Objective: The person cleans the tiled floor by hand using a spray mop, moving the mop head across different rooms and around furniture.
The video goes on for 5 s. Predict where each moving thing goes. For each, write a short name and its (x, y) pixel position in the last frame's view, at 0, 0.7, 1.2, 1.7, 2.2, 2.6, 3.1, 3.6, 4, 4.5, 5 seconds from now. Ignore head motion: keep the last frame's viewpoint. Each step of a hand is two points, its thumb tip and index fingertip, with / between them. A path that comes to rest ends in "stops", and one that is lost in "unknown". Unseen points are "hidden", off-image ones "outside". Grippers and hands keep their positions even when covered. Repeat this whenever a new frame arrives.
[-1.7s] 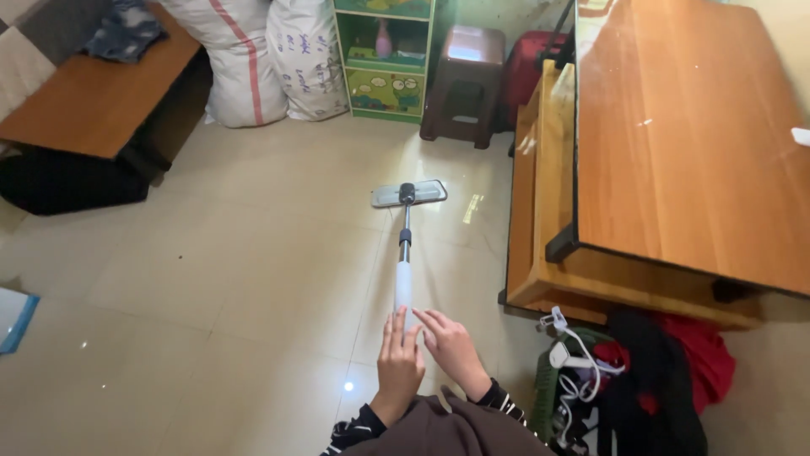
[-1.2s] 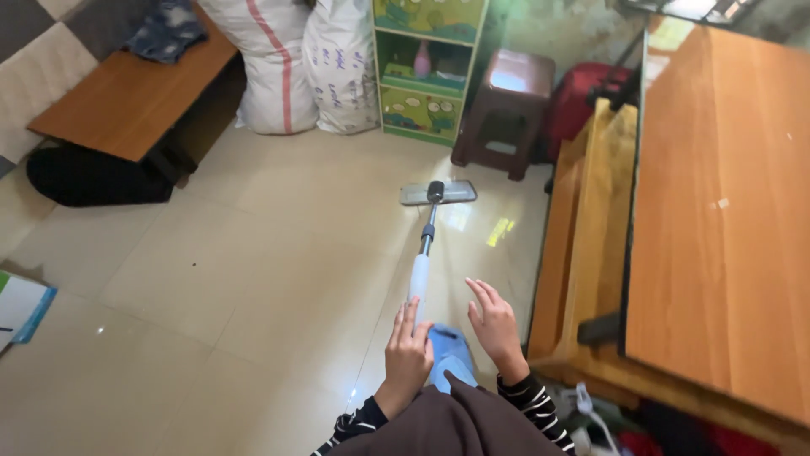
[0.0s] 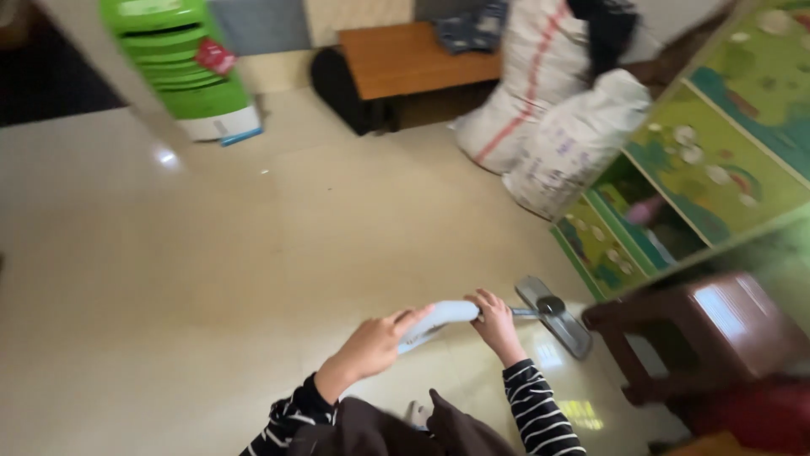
spray mop with white handle and flat grey head: (487, 312) (385, 282) (437, 225) (453, 170) (470, 115) (490, 105) (519, 96) (543, 129) (561, 246) (611, 397) (543, 374)
left hand: (395, 335)/(430, 302) (347, 383)/(341, 321) (453, 320)/(445, 274) (453, 258)/(450, 221) (476, 189)/(470, 157) (506, 179)/(502, 150) (536, 169)/(535, 134) (558, 210)/(549, 169) (633, 331)/(616, 270) outside outside/(629, 452)
right hand: (473, 319)/(470, 297) (374, 288)/(365, 269) (465, 303)/(467, 274) (505, 277)/(502, 255) (532, 194)/(525, 178) (546, 189)/(537, 171) (577, 169)/(565, 155) (560, 194)/(547, 175) (527, 269)/(508, 250) (552, 405)/(553, 431) (498, 383)/(497, 393)

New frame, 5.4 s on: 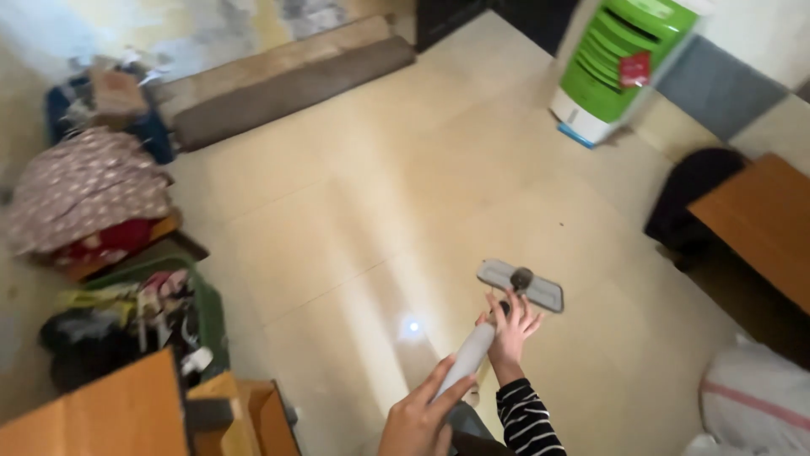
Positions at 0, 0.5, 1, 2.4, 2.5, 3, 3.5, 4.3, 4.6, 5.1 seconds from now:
spray mop with white handle and flat grey head: (496, 319) (586, 232) (619, 183) (753, 50) (775, 36) (781, 59) (783, 129) (739, 186) (703, 147) (725, 66)
left hand: (438, 423)/(470, 377) (544, 321)/(567, 282) (559, 248)/(582, 222) (709, 94)/(733, 74) (735, 79)/(759, 58) (739, 108)/(766, 85) (750, 197)/(762, 162) outside outside (777, 117)/(768, 92)
right hand: (482, 316)/(488, 294) (568, 281)/(589, 256) (631, 316)/(654, 301) (763, 148)/(763, 136) (775, 141)/(774, 128) (763, 134)/(763, 116) (728, 201)/(722, 170) (667, 202)/(656, 197) (659, 177)/(648, 163) (723, 137)/(710, 119)

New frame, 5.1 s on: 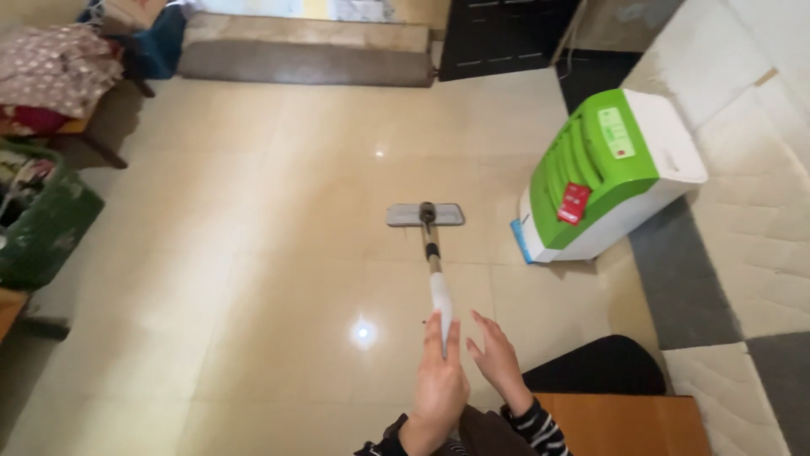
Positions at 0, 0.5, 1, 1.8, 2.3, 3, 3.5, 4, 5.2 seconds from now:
spray mop with white handle and flat grey head: (433, 257) (466, 223) (466, 177) (473, 75) (467, 13) outside outside outside (418, 111)
left hand: (452, 360)/(453, 321) (482, 330)/(481, 293) (473, 277)/(475, 245) (483, 146)/(483, 118) (477, 69)/(477, 44) outside outside outside (392, 187)/(397, 150)
right hand: (468, 342)/(474, 312) (496, 329)/(491, 303) (521, 262)/(515, 243) (515, 166)/(509, 152) (510, 77)/(503, 68) (486, 23)/(480, 15) (470, 3)/outside (503, 15)/(502, 2) (429, 174)/(414, 150)

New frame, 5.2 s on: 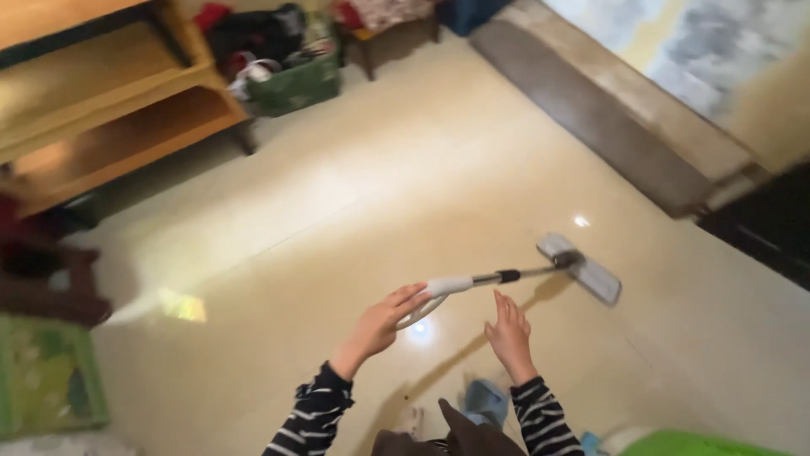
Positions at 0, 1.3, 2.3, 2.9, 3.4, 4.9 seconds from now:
spray mop with white handle and flat grey head: (501, 277) (392, 233) (403, 107) (374, 29) (370, 12) (503, 58)
left hand: (394, 315)/(430, 292) (426, 334)/(409, 293) (445, 180)/(435, 156) (402, 89)/(392, 60) (408, 69)/(401, 43) (588, 58)/(559, 53)
right hand: (489, 326)/(498, 291) (467, 235)/(458, 215) (475, 163)/(461, 155) (445, 94)/(432, 85) (436, 40)/(424, 33) (488, 101)/(480, 99)

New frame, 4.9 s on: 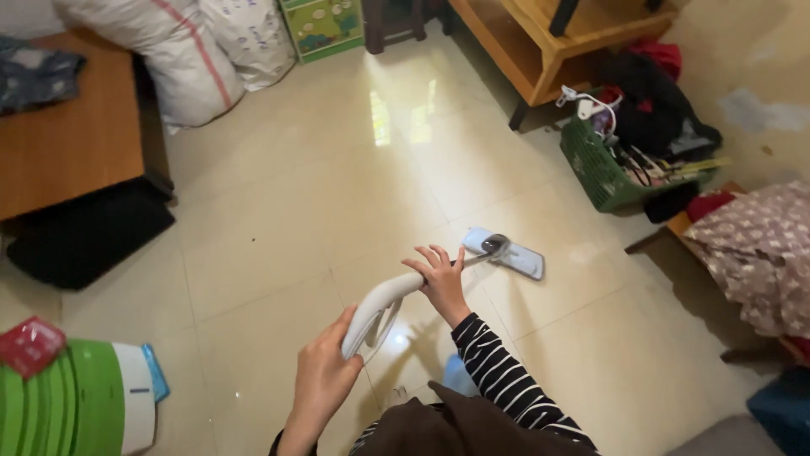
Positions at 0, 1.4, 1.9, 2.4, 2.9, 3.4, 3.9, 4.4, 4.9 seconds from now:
spray mop with white handle and flat grey head: (430, 275) (558, 209) (560, 118) (542, 65) (535, 42) (543, 0) outside outside outside
left hand: (355, 355)/(355, 302) (578, 310)/(577, 270) (580, 199)/(579, 163) (558, 142)/(556, 110) (555, 115)/(550, 89) (566, 61)/(559, 37) outside outside outside
right hand: (420, 283)/(407, 260) (579, 285)/(576, 255) (610, 195)/(603, 179) (596, 133)/(588, 115) (610, 95)/(599, 82) (617, 42)/(606, 31) outside outside outside

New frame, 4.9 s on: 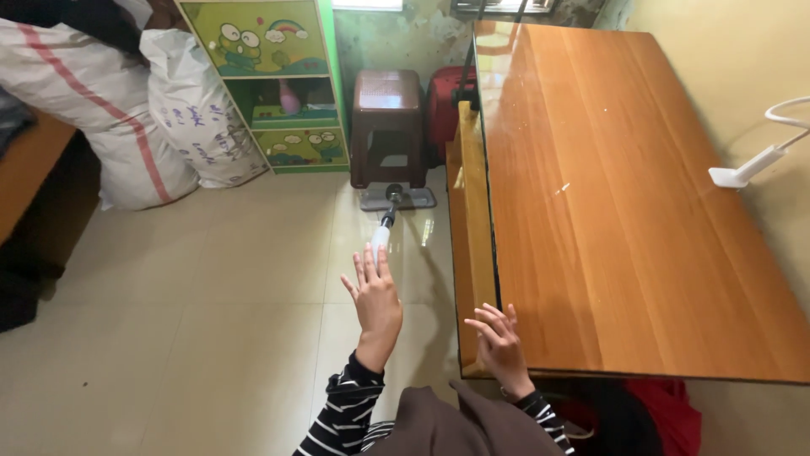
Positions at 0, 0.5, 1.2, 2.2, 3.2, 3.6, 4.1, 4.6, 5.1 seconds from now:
spray mop with white handle and flat grey head: (386, 224) (404, 315) outside outside (196, 419) (186, 297) (166, 214) (187, 239) (194, 358)
left hand: (384, 291)/(379, 248) (410, 431)/(404, 382) outside outside outside (183, 371)/(184, 327) (159, 263)/(150, 225) (180, 310)/(171, 268) outside/(179, 423)
right hand: (479, 331)/(468, 322) outside outside outside outside (302, 440)/(292, 418) (247, 351)/(237, 330) (245, 384)/(237, 361) outside

